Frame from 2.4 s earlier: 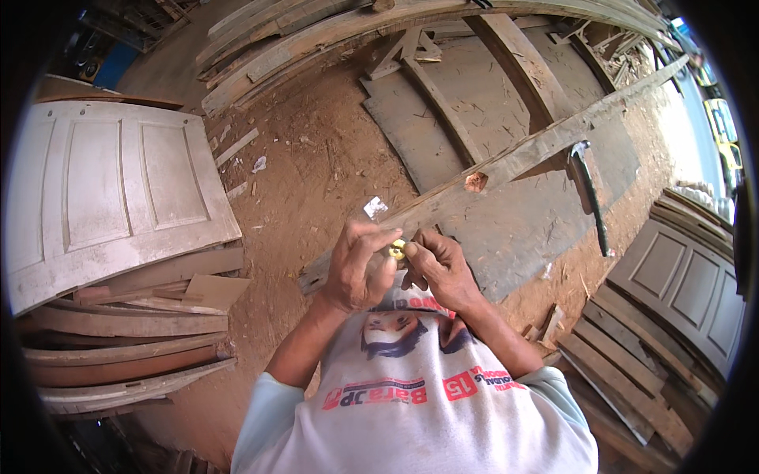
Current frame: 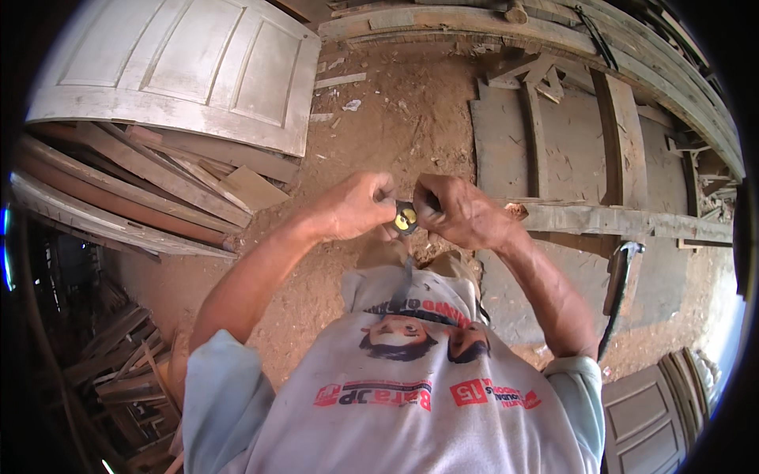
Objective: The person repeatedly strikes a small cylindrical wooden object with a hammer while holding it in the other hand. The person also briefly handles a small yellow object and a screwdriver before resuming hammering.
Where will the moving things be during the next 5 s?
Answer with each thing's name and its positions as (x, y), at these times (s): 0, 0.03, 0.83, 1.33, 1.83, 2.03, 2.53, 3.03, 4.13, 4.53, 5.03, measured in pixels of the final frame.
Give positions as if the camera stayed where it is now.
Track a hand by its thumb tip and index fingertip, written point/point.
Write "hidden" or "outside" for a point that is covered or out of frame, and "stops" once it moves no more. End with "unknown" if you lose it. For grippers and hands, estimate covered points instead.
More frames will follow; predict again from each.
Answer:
yellow and black screwdriver: (404, 219) (407, 218) (414, 213) (432, 218) (442, 207) (436, 210) (426, 204) (381, 206) (410, 209) (423, 217) (429, 208)
black-handled claw hammer: (619, 296) (619, 296) (619, 296) (619, 296) (619, 296) (619, 296) (619, 296) (620, 282) (545, 289) (470, 293) (462, 282)
left hand: (396, 207)/(390, 208) (397, 208)/(391, 209) (401, 199)/(400, 203) (415, 204)/(413, 205) (421, 198)/(424, 192) (421, 207)/(431, 198) (442, 204)/(437, 194) (381, 197)/(387, 193) (429, 211)/(421, 203) (443, 221)/(432, 209) (448, 215)/(436, 204)
right hand: (427, 208)/(431, 207) (426, 209)/(430, 211) (421, 211)/(427, 233) (446, 218)/(436, 231) (457, 210)/(442, 213) (454, 210)/(437, 218) (560, 221)/(547, 223) (601, 304)/(615, 299) (510, 310)/(512, 312) (446, 321)/(468, 313) (443, 313)/(462, 318)

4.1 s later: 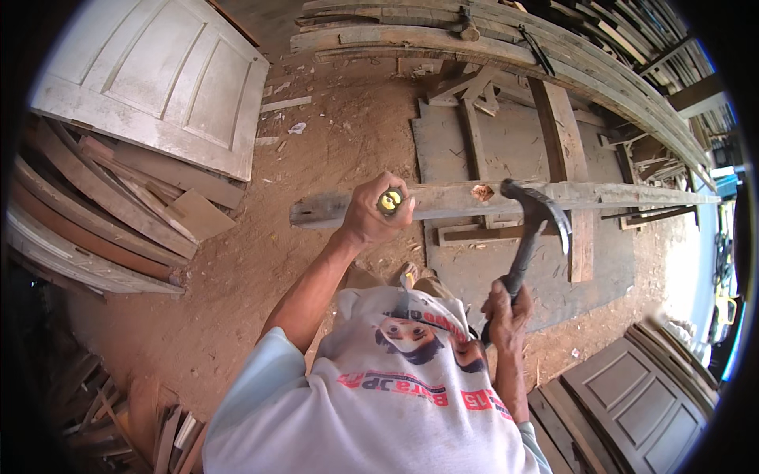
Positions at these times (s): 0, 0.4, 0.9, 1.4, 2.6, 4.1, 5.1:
yellow and black screwdriver: (390, 201) (403, 209) (407, 200) (410, 201) (417, 194) (352, 185) (387, 191)
black-handled claw hammer: (522, 258) (456, 271) (447, 262) (452, 256) (516, 174) (515, 167) (572, 181)
left hand: (409, 202)/(401, 195) (422, 210)/(412, 200) (426, 205)/(414, 195) (428, 206)/(414, 196) (430, 195)/(424, 191) (342, 162)/(345, 164) (407, 183)/(394, 185)
right hand: (496, 283)/(495, 289) (442, 302)/(459, 292) (439, 293)/(455, 298) (444, 289)/(459, 296) (499, 185)/(501, 184) (499, 184)/(506, 183) (510, 223)/(504, 193)

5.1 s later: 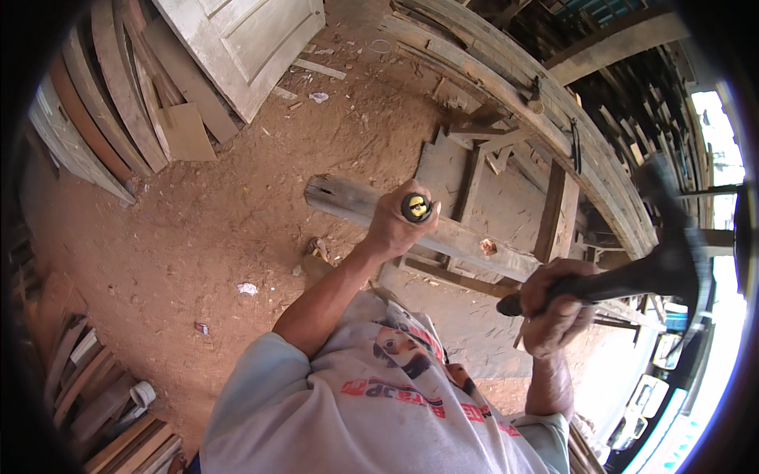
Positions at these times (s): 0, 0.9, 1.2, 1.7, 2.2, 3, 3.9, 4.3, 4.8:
yellow and black screwdriver: (416, 207) (416, 208) (417, 207) (410, 210) (423, 199) hidden hidden hidden (418, 252)
black-handled claw hammer: (611, 284) (660, 359) (496, 246) (534, 235) (534, 247) (535, 231) (531, 224) (525, 230) (525, 225)
left hand: (437, 208)/(426, 205) (436, 209)/(426, 206) (439, 225)/(427, 219) (398, 185)/(416, 177) (441, 205)/(428, 213) (486, 264)/(476, 251) (417, 255)/(413, 220) (408, 262)/(409, 220) (423, 277)/(419, 256)
right hand: (547, 293)/(539, 264) (658, 390)/(633, 317) (481, 275)/(485, 280) (520, 236)/(520, 240) (523, 240)/(520, 241) (519, 237)/(523, 238) (514, 231)/(515, 232) (516, 243)/(520, 241) (514, 227)/(516, 234)

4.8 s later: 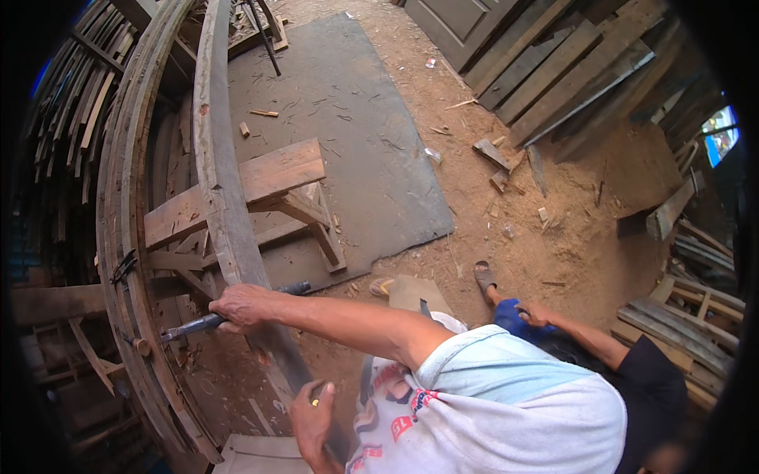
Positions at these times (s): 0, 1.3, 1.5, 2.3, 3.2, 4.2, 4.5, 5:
yellow and black screwdriver: (315, 403) (281, 443) (289, 445) (297, 420) (297, 415) (306, 439) (322, 458) (340, 425)
black-handled claw hammer: (213, 320) (215, 304) (214, 307) (272, 420) outside (242, 354) (246, 357) (247, 358)
left hand: (327, 387)/(317, 384) (260, 436)/(261, 436) (267, 440)/(268, 439) (295, 406)/(292, 418) (298, 404)/(296, 413) (303, 427)/(307, 430) (320, 445)/(324, 449) (331, 413)/(334, 424)
right hand: (225, 330)/(226, 315) (225, 320)/(232, 300) (224, 322)/(232, 302) (317, 448)/(306, 414) outside (258, 361)/(260, 350) (253, 366)/(259, 351) (255, 369)/(258, 354)

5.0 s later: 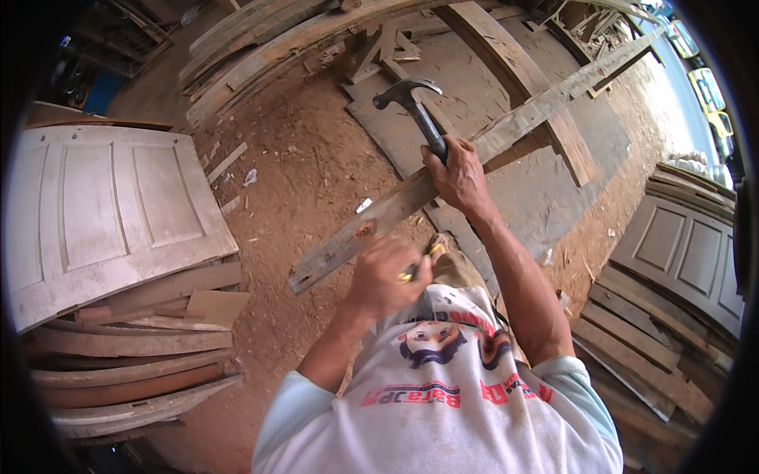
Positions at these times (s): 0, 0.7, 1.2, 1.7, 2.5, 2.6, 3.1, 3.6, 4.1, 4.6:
yellow and black screwdriver: (408, 275) (328, 241) (289, 272) (303, 277) (302, 280) (301, 276) (258, 234) (262, 68) (288, 26) (261, 33)
black-handled claw hammer: (434, 140) (439, 139) (461, 230) (426, 250) (440, 237) (442, 241) (518, 225) (519, 236) (502, 264) (497, 273)
left hand: (422, 259)/(410, 267) (296, 218)/(305, 235) (317, 272)/(287, 249) (325, 284)/(302, 255) (326, 288)/(306, 260) (326, 285)/(305, 256) (248, 216)/(243, 207) (243, 69)/(247, 78) (306, 25)/(277, 21) (349, 8)/outside
right hand: (427, 151)/(440, 152) (430, 151)/(446, 155) (441, 244)/(451, 238) (429, 264)/(439, 264) (451, 246)/(459, 252) (433, 256)/(447, 261) (507, 233)/(511, 244) (512, 241)/(514, 253) (494, 269)/(495, 282) (490, 283)/(490, 292)

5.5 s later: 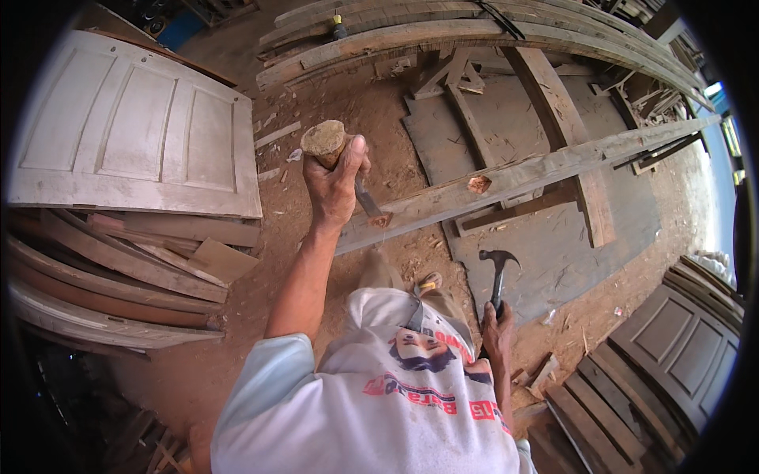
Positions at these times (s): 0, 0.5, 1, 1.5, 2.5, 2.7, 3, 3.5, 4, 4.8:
black-handled claw hammer: (497, 294) (519, 306) (503, 294) (492, 288) (474, 261) (468, 265) (468, 266) (469, 272) (467, 271) (639, 149)
chisel with round wooden handle: (332, 154) (370, 151) (379, 152) (299, 163) (295, 156) (275, 156) (278, 149) (292, 160) (311, 160) (338, 166)
left hand: (359, 141)/(356, 147) (412, 157)/(404, 148) (423, 166)/(414, 147) (339, 148)/(336, 155) (313, 148)/(324, 147) (300, 146)/(316, 134) (300, 143)/(322, 124) (284, 171)/(350, 136) (352, 167)/(368, 150) (384, 174)/(379, 168)
right hand: (489, 304)/(488, 311) (501, 314)/(507, 303) (482, 304)/(487, 298) (474, 299)/(479, 293) (454, 284)/(467, 275) (450, 287)/(463, 278) (449, 288)/(463, 279) (451, 291)/(463, 283) (451, 292)/(468, 282) (496, 47)/(545, 83)

